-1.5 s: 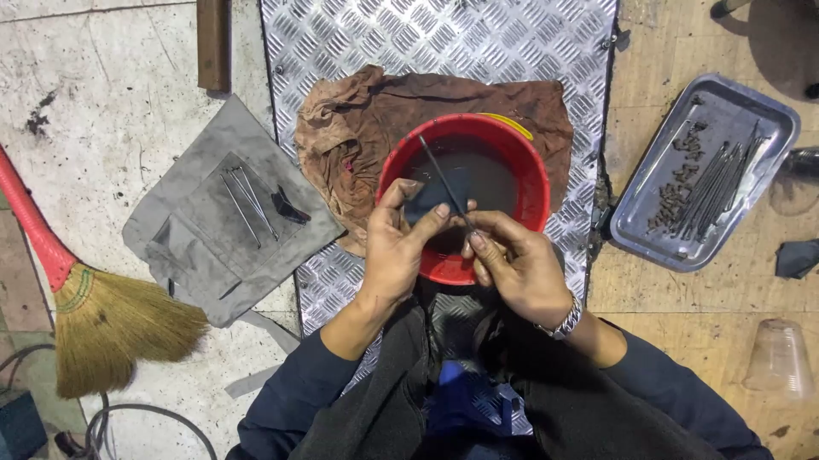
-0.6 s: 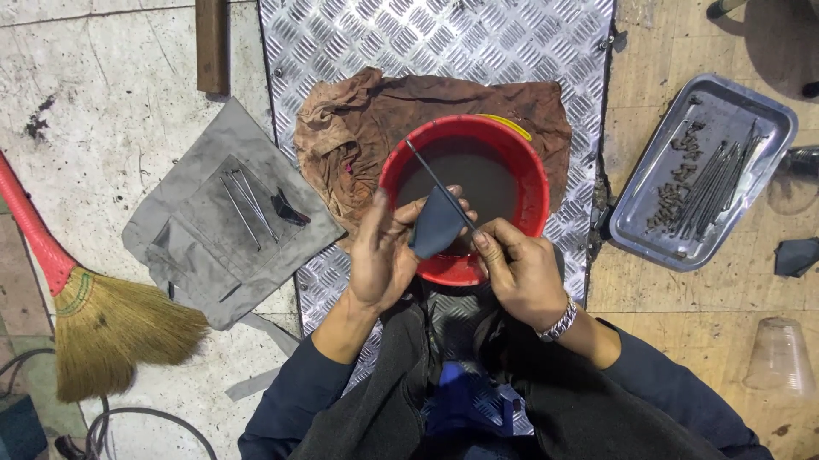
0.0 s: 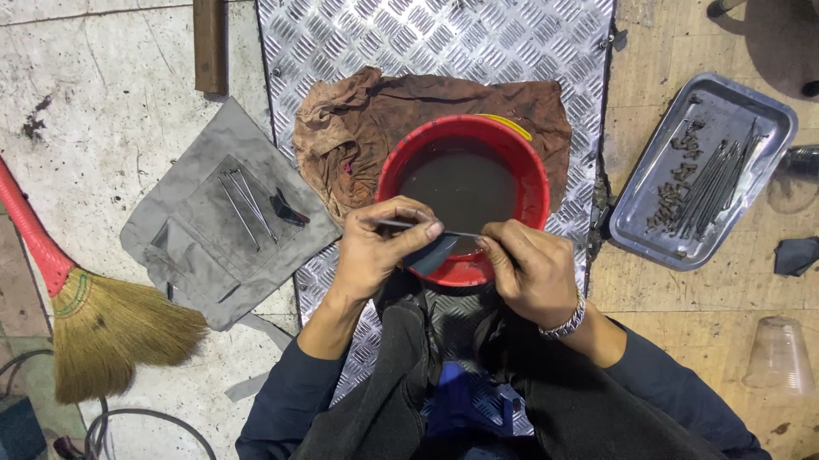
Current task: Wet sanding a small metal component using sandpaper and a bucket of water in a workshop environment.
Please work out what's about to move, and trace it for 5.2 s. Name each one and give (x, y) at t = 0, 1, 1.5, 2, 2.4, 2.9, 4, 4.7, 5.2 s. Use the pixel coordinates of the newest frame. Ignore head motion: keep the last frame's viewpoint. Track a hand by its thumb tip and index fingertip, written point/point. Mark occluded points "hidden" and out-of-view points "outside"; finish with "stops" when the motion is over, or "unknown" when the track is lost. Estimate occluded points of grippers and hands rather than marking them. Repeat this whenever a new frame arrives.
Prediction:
thin metal spoke: (433, 231) (421, 208) (420, 205) (427, 202) (425, 200) (420, 207) (427, 207) (422, 212) (419, 215)
small piece of sandpaper: (431, 250) (450, 219) (435, 187) (447, 192) (457, 206) (412, 162) (444, 190) (443, 200) (410, 174)
left hand: (440, 238)/(431, 232) (435, 221)/(429, 216) (415, 192)/(411, 192) (428, 195)/(426, 196) (436, 208)/(434, 208) (382, 169)/(384, 169) (427, 196)/(423, 196) (418, 208)/(419, 207) (398, 193)/(400, 195)
right hand: (483, 234)/(479, 239) (465, 248)/(461, 254) (461, 246)/(458, 254) (461, 246)/(459, 253) (460, 249)/(458, 255) (459, 251)/(452, 258) (464, 250)/(460, 250) (462, 259)/(465, 252) (463, 269)/(463, 256)

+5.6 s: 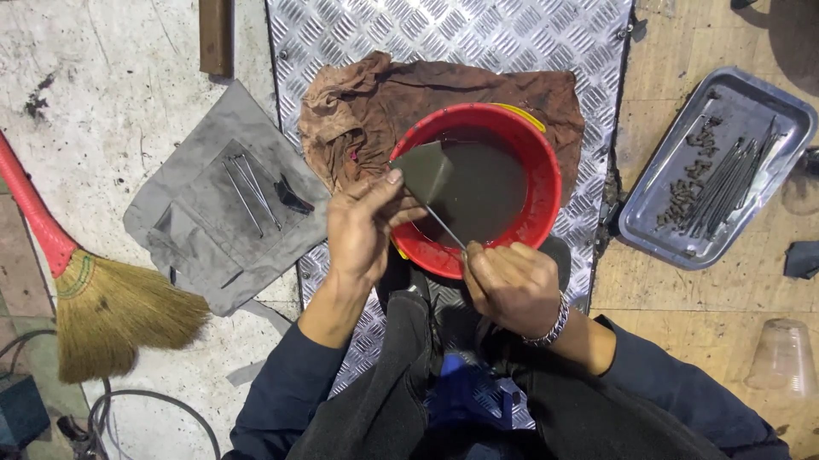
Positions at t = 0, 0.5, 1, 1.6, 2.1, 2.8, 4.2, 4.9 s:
small piece of sandpaper: (422, 170) (438, 196) (416, 170) (440, 190) (419, 167) (423, 164) (450, 192) (431, 178)
left hand: (394, 178)/(401, 181) (411, 198)/(415, 205) (385, 177)/(391, 181) (413, 190)/(413, 188) (391, 173)/(394, 171) (394, 167)/(398, 165) (423, 197)/(426, 197) (408, 181)/(412, 182)
right hand: (470, 259)/(469, 246) (464, 270)/(466, 255) (466, 258)/(465, 253) (463, 253)/(452, 273) (460, 249)/(455, 277) (471, 256)/(470, 279) (467, 246)/(466, 246) (465, 252)/(465, 278)

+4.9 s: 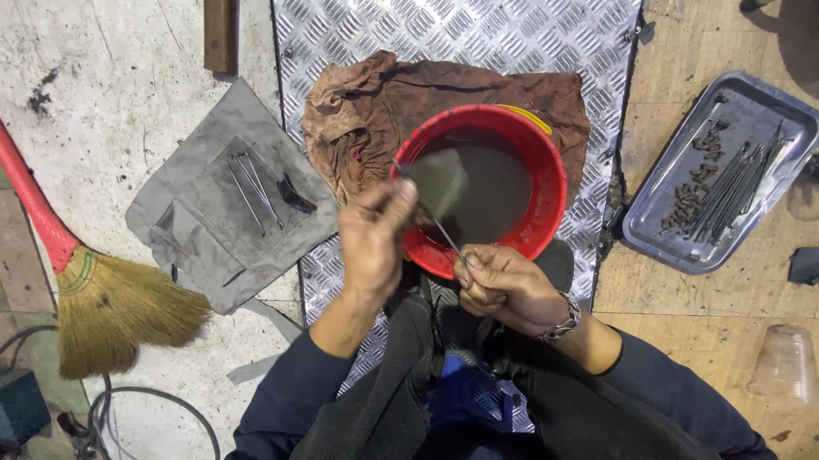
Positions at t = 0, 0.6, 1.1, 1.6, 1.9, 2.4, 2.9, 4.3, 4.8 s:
thin metal spoke: (431, 215) (433, 203) (431, 204) (439, 198) (436, 200) (439, 194) (439, 197) (433, 206) (439, 212)
small piece of sandpaper: (436, 180) (455, 192) (429, 160) (453, 177) (434, 157) (465, 197) (459, 185) (449, 188) (429, 172)
left hand: (413, 183)/(417, 184) (431, 192)/(432, 190) (400, 166)/(403, 166) (432, 184)/(432, 181) (406, 164)/(409, 164) (442, 197)/(443, 199) (433, 189)/(434, 186) (422, 190)/(424, 189) (398, 175)/(403, 178)
right hand: (469, 255)/(468, 280) (478, 247)/(480, 270) (464, 250)/(463, 253) (476, 236)/(475, 249) (471, 241)/(473, 254) (470, 238)/(475, 249) (470, 242)/(472, 251) (471, 249)/(469, 260) (483, 250)/(484, 272)

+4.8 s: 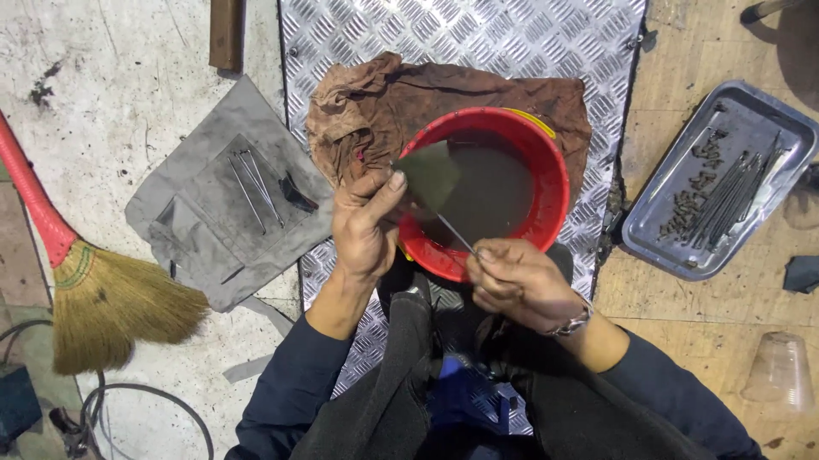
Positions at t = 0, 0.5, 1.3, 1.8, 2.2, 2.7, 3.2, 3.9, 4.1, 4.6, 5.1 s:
thin metal spoke: (438, 213) (422, 209) (425, 211) (431, 198) (450, 225) (430, 209) (429, 217) (451, 254) (451, 263) (458, 261) (446, 281)
small piece of sandpaper: (429, 174) (420, 167) (434, 182) (469, 212) (457, 206) (460, 215) (434, 208) (469, 255) (471, 249) (494, 283) (451, 247)
left hand: (397, 176)/(402, 179) (387, 171)/(389, 179) (411, 187)/(413, 187) (449, 216)/(444, 212) (439, 235)/(453, 216) (441, 220)/(417, 196) (426, 214)/(425, 209) (455, 272)/(455, 256) (452, 269)/(447, 247) (471, 294)/(473, 283) (436, 269)/(436, 254)
right hand: (481, 251)/(482, 273) (459, 253)/(448, 253) (460, 249)/(452, 272) (461, 246)/(465, 270) (487, 255)/(464, 256) (464, 256)/(454, 248) (459, 265)/(454, 266) (480, 319)/(471, 310) (477, 327)/(463, 316) (480, 323)/(477, 325) (474, 342)/(469, 341)

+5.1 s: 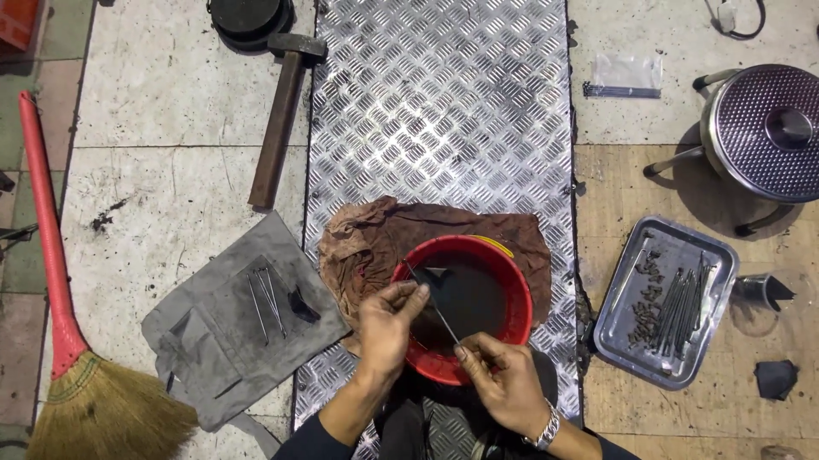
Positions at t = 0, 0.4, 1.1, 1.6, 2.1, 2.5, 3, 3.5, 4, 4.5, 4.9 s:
small piece of sandpaper: (436, 280) (430, 281) (459, 300) (448, 299) (424, 277) (423, 280) (422, 285) (425, 284) (432, 289) (426, 280) (424, 285)
left hand: (426, 296)/(426, 288) (423, 296)/(424, 292) (429, 299)/(430, 289) (425, 287)/(424, 289) (403, 272)/(403, 277) (400, 273)/(401, 274) (401, 276)/(399, 278) (402, 277)/(404, 282) (410, 282)/(411, 289) (399, 276)/(400, 283) (402, 280)/(407, 283)
right hand: (459, 355)/(456, 358) (457, 357)/(456, 361) (456, 334)/(452, 343) (456, 331)/(455, 339) (453, 336)/(450, 338) (451, 339)/(444, 352) (453, 346)/(446, 359) (450, 340)/(448, 343) (455, 333)/(460, 343) (456, 338)/(453, 339) (450, 338)/(448, 345)

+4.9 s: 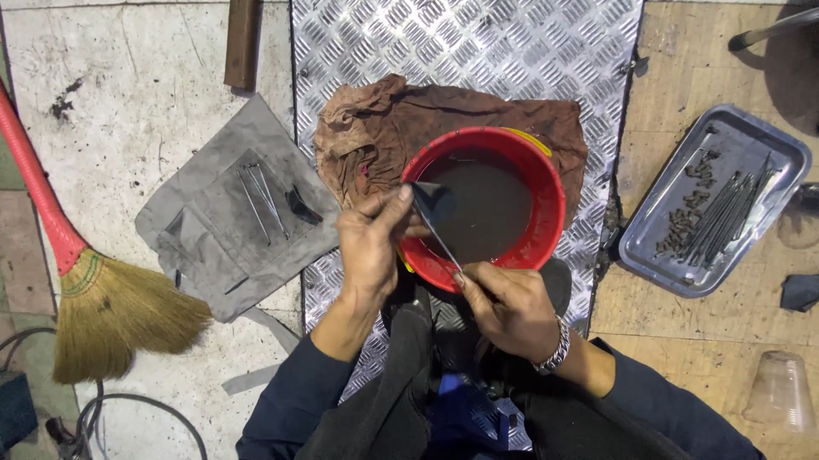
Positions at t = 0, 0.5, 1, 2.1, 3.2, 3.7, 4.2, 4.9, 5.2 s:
thin metal spoke: (434, 230) (432, 218) (434, 221) (433, 227) (436, 203) (451, 215) (476, 197) (489, 199) (467, 210)
small piece of sandpaper: (433, 201) (462, 233) (433, 192) (433, 208) (468, 231) (448, 183) (462, 221) (455, 212) (469, 214)
left hand: (405, 194)/(411, 196) (437, 219)/(436, 217) (408, 182)/(411, 184) (410, 194)/(415, 194) (445, 219)/(446, 215) (430, 181)/(432, 177) (440, 209)/(446, 192) (446, 213)/(443, 204) (446, 209)/(443, 197)
right hand: (462, 274)/(459, 281) (464, 263)/(459, 276) (470, 263)/(458, 287) (463, 271)/(455, 286) (467, 252)/(467, 280) (477, 264)/(477, 275) (500, 235)/(511, 233) (509, 253)/(509, 245) (494, 253)/(484, 250)

